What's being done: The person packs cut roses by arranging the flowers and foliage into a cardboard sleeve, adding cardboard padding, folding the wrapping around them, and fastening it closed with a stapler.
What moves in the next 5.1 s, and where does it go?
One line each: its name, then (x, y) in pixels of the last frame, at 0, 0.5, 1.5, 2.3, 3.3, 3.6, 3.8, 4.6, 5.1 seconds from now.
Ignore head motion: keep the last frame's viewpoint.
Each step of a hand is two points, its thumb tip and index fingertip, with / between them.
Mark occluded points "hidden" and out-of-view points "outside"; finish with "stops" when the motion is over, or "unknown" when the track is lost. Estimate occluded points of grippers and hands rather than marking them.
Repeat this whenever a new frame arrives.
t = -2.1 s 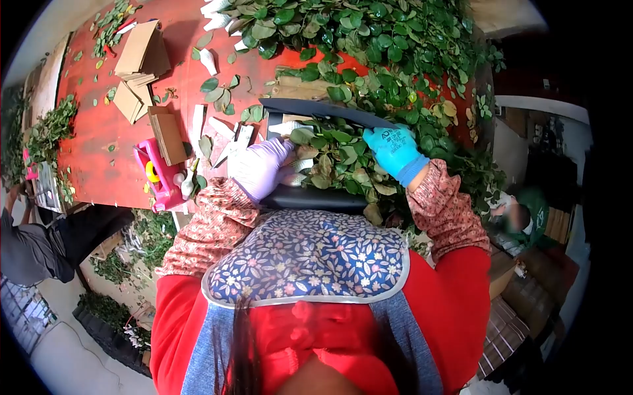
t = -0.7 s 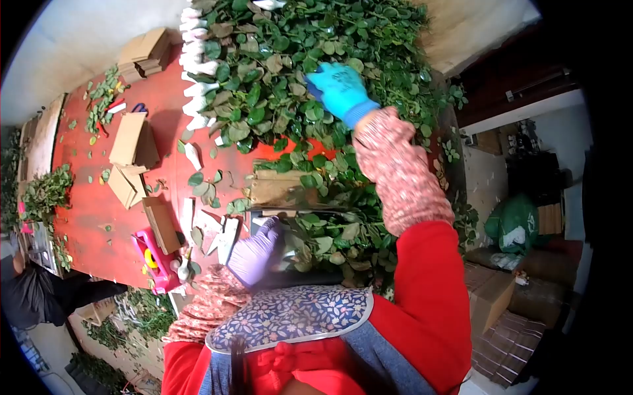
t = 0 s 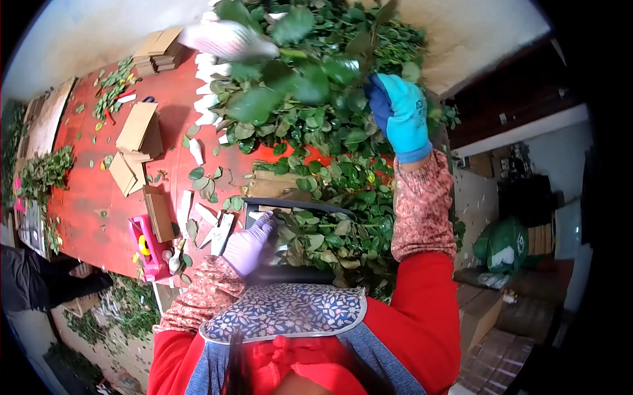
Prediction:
bunch of pink roses: (321, 240) (313, 237) (298, 243) (299, 246) (293, 242) (287, 242) stops
long-stemmed pink rose: (312, 61) (284, 230) (296, 216) (290, 218) (287, 214) (280, 217) stops
white mesh bud sleeve: (226, 39) (223, 235) (275, 213) (264, 212) (264, 214) (238, 247) hidden hidden hidden
left hand: (264, 244)/(272, 218) (266, 231)/(269, 207) (264, 236)/(273, 216) (261, 246)/(275, 218) (246, 214)/(246, 219) (241, 217)/(239, 215) (255, 213)/(254, 212) (259, 227)/(258, 229) (250, 228)/(246, 226)
right hand: (370, 100)/(366, 84) (340, 225)/(337, 220) (303, 227)/(298, 209) (301, 233)/(290, 229) (299, 220)/(294, 210) (297, 221)/(295, 213) (298, 218)/(297, 213) (299, 238)/(289, 226) (298, 232)/(292, 222)

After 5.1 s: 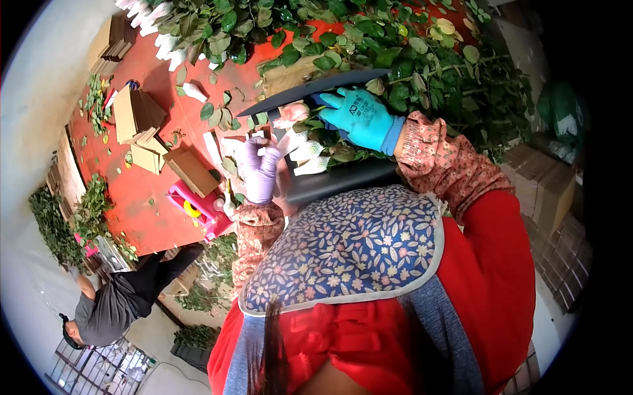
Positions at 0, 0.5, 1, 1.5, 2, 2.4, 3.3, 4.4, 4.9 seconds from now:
bunch of pink roses: (331, 143) (326, 141) (331, 142) (317, 138) (327, 134) (324, 130) (319, 132) (332, 155) (332, 156)
white mesh bud sleeve: (307, 152) (304, 152) (270, 159) hidden hidden hidden hidden hidden hidden
white mesh bud sleeve: (312, 166) (312, 166) (312, 166) (313, 165) (275, 204) hidden hidden hidden hidden
left hand: (276, 144)/(271, 143) (276, 165)/(272, 154) (261, 174)/(253, 176) (303, 174)/(298, 165) (262, 215)/(260, 215) (269, 264)/(266, 262) (290, 180)/(301, 170) (314, 173)/(312, 152) (310, 170)/(311, 151)
right hand: (338, 124)/(325, 115) (337, 139)/(330, 121) (346, 137)/(338, 130) (349, 151)/(337, 142) (346, 160)/(349, 158) (342, 161)/(348, 156) (339, 163)/(345, 157) (325, 136)/(327, 130) (333, 137)/(333, 133)

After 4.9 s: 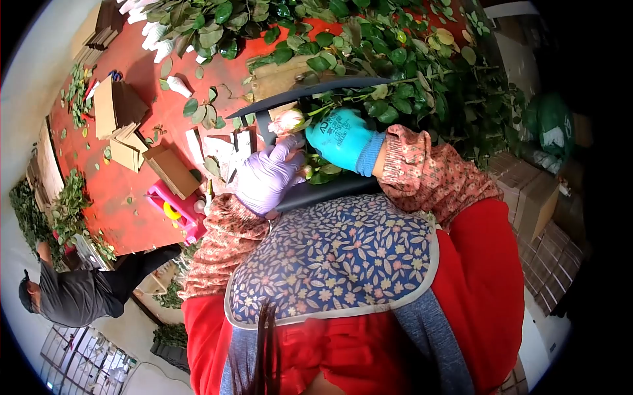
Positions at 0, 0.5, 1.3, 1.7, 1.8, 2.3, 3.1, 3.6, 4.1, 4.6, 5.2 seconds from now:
bunch of pink roses: (321, 161) (320, 154) (318, 148) (313, 150) (312, 150) (308, 148) (311, 143) (312, 148) stops
long-stemmed pink rose: (305, 118) (300, 108) (300, 107) (298, 107) (298, 108) (296, 110) (298, 106) (300, 108) (288, 111) (291, 105) hidden
left hand: (298, 175)/(301, 154) (298, 173)/(300, 152) (299, 175)/(301, 153) (299, 177)/(299, 151) (297, 176)/(297, 146) (296, 176)/(292, 148) (295, 174)/(289, 151) (291, 175)/(286, 154) (293, 176)/(286, 156) (293, 175)/(288, 150) (302, 175)/(289, 122)
right hand: (323, 141)/(323, 137) (319, 126)/(317, 112) (322, 134)/(322, 116) (318, 136)/(310, 117) (318, 135)/(310, 117) (316, 141)/(308, 123) (307, 113)/(310, 100) (306, 120)/(308, 102) (291, 120)/(295, 104) (296, 112)/(301, 102) (305, 110)/(302, 102)

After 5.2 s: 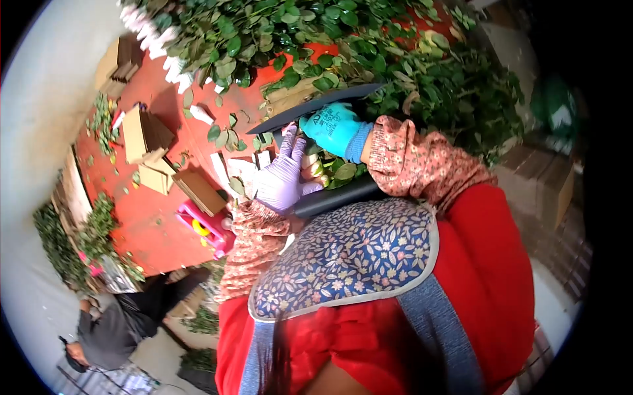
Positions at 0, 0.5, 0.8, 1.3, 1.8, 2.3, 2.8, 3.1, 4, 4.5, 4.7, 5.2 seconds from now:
bunch of pink roses: (326, 163) (327, 163) (327, 162) (321, 156) (321, 161) (326, 150) (324, 142) (319, 134) (319, 127) (322, 135) stops
left hand: (318, 186)/(301, 138) (318, 187)/(299, 140) (317, 188)/(300, 141) (268, 186)/(259, 174) (278, 181)/(268, 173) (304, 157)/(300, 141) (292, 151)/(291, 130) (279, 146)/(275, 126) (290, 145)/(291, 126) (308, 155)/(298, 127) (307, 155)/(299, 126) (310, 157)/(295, 115)
right hand: (315, 127)/(312, 120) (322, 135)/(319, 127) (320, 130)/(319, 125) (316, 137)/(312, 122) (309, 157)/(317, 147) (312, 148)/(299, 113) (342, 148)/(325, 128) (371, 173)/(353, 157) (325, 154)/(330, 150) (330, 157)/(334, 150) (328, 157)/(331, 149) (329, 141)/(333, 137)

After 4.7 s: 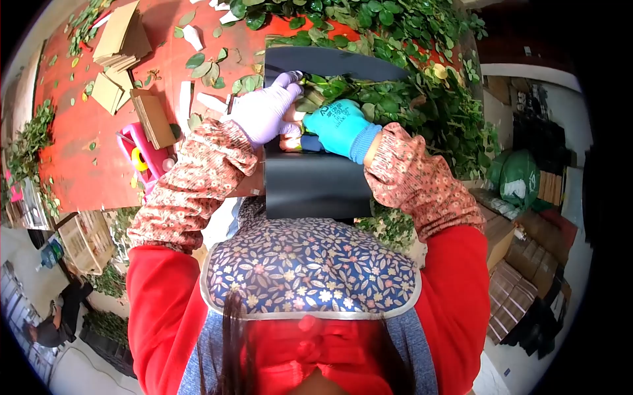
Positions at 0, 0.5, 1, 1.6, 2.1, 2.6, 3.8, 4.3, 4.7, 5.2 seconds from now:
black corrugated wrapping sheet: (316, 183) (316, 183) (316, 183) (316, 183) (316, 183) (316, 183) (313, 109) (314, 123) (301, 132) (308, 127)
bunch of pink roses: (321, 111) (323, 113) (316, 113) (318, 118) (319, 118) (310, 119) hidden hidden hidden hidden
brown cardboard padding piece: hidden hidden hidden hidden hidden hidden hidden hidden (135, 132) (144, 123)
left hand: (292, 126)/(298, 92) (294, 129)/(301, 79) (285, 132)/(286, 110) (292, 135)/(302, 120) (298, 129)/(300, 100) (286, 125)/(292, 90) (281, 142)/(288, 121) (291, 138)/(297, 109) (207, 109)/(203, 102) (140, 119)/(130, 112)
right hand: (312, 136)/(317, 129) (320, 121)/(326, 118) (326, 121)/(326, 118) (328, 107)/(326, 101) (319, 101)/(319, 89) (307, 95)/(300, 78) (375, 71)/(377, 54) (299, 112)/(286, 86) (307, 120)/(290, 94) (308, 118)/(294, 90)

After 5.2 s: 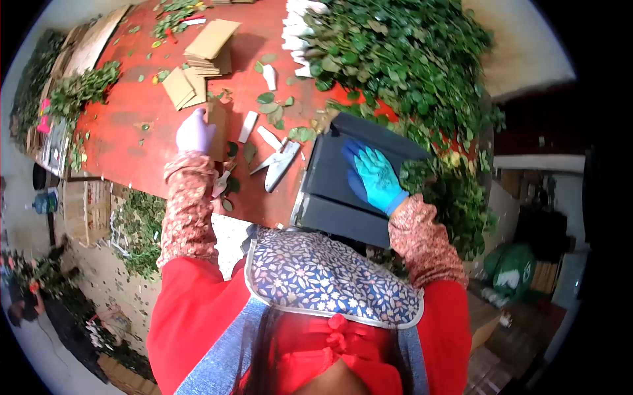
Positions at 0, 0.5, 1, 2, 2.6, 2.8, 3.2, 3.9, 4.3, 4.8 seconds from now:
black corrugated wrapping sheet: (348, 183) (357, 194) (351, 196) (359, 192) (352, 201) (350, 202) (347, 204) (369, 190) stops
brown cardboard padding piece: (215, 128) (352, 156) (340, 163) (344, 163) (353, 170) (352, 170) (351, 171) (349, 172) (355, 173) (356, 173)
long-stemmed pink rose: hidden hidden hidden hidden hidden hidden hidden hidden (351, 51) (339, 77)
left hand: (212, 124)/(204, 114) (344, 148)/(343, 147) (340, 149)/(334, 146) (334, 171)/(333, 147) (329, 170)/(337, 145) (301, 167)/(306, 158) (328, 177)/(330, 155) (331, 173)/(343, 159) (339, 187)/(349, 160) (340, 194)/(351, 163)
right hand: (352, 175)/(348, 149) (358, 171)/(351, 154) (345, 188)/(344, 151) (349, 190)/(348, 152) (348, 192)/(352, 155) (348, 194)/(351, 157) (351, 193)/(353, 157) (399, 138)/(397, 116) (378, 63)/(378, 55) (381, 102)/(381, 100)

